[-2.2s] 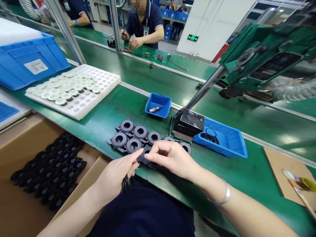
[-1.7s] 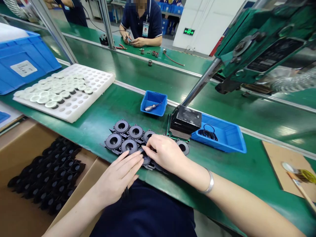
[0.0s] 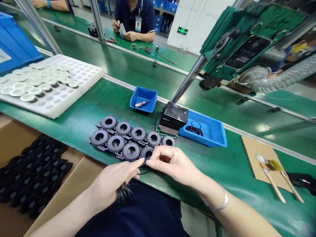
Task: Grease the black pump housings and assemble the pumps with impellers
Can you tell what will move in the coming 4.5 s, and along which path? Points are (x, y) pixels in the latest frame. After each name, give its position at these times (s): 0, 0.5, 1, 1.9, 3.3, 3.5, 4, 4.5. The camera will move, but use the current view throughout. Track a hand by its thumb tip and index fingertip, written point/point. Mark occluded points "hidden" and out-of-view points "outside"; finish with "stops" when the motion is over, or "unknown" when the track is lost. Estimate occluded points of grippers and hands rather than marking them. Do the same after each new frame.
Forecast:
bunch of black rubber O-rings: (124, 192) (130, 189) (134, 188) (141, 185) (152, 195) (150, 198) (153, 203) (156, 189)
thin black rubber O-ring: (143, 169) (151, 156) (151, 156) hidden hidden hidden hidden hidden
left hand: (130, 174)/(142, 159) (138, 172)/(149, 162) (141, 174)/(151, 164) (144, 168)/(152, 156) (156, 178)/(169, 167) (154, 180)/(169, 169) (153, 181)/(170, 172) (158, 171)/(171, 165)
right hand: (147, 162)/(154, 165) (152, 148)/(155, 150) (161, 158)/(164, 159) (154, 187)/(153, 177) (177, 158)/(170, 152) (176, 161)/(167, 153) (187, 169)/(184, 171) (205, 177)/(199, 167)

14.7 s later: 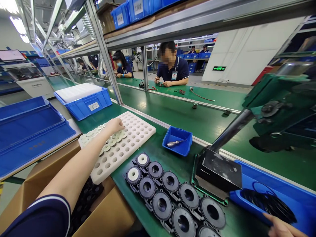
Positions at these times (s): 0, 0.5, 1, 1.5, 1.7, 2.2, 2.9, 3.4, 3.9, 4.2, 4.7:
white impeller with dark cylindrical magnet: hidden (122, 115) (149, 165) (165, 185) (162, 188) (162, 191) (157, 186) (153, 176) (140, 179) (145, 180) (135, 184)
white impeller with dark cylindrical magnet: hidden hidden (135, 171) (151, 188) (148, 190) (147, 194) (147, 200) (144, 189) (133, 198) (141, 200) (131, 205)
left hand: (125, 126)/(123, 124) (125, 113)/(122, 115) (152, 154)/(147, 157) (173, 194)/(163, 186) (170, 197)/(160, 188) (165, 198)/(161, 172) (158, 185)/(158, 165) (147, 170)/(155, 163) (133, 171)/(140, 166) (138, 174)/(143, 168) (128, 178)/(134, 173)

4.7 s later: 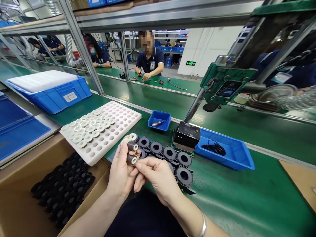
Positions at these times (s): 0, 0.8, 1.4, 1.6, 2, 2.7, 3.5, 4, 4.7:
white impeller with dark cylindrical magnet: (132, 146) (126, 138) (123, 139) (123, 139) (123, 139) (122, 135) (115, 131) (114, 147) (116, 139)
white impeller with dark cylindrical magnet: (131, 159) (126, 150) (122, 150) (121, 150) (121, 149) (121, 145) (114, 141) (111, 158) (113, 149)
left hand: (127, 142)/(130, 140) (121, 137)/(125, 133) unknown
right hand: (136, 161)/(132, 172) (127, 148)/(127, 160) (119, 147)/(121, 159) (119, 148)/(123, 156) (123, 154)/(122, 157) (126, 148)/(127, 157) (138, 124)/(137, 128) (160, 92)/(162, 95) (142, 99)/(143, 103)

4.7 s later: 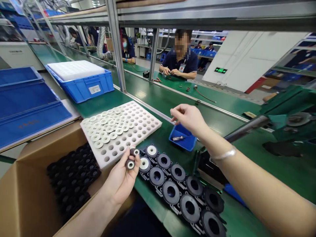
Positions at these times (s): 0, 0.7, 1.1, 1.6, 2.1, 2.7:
white impeller with dark cylindrical magnet: (134, 152) (147, 167) (157, 180) (157, 159) (173, 162) (182, 175)
white impeller with dark cylindrical magnet: (130, 164) (140, 179) (149, 192) (145, 170) (162, 172) (166, 186)
right hand: (172, 111)/(172, 116) outside outside (229, 203)/(231, 199) (224, 200)/(224, 194) (192, 202)/(187, 186)

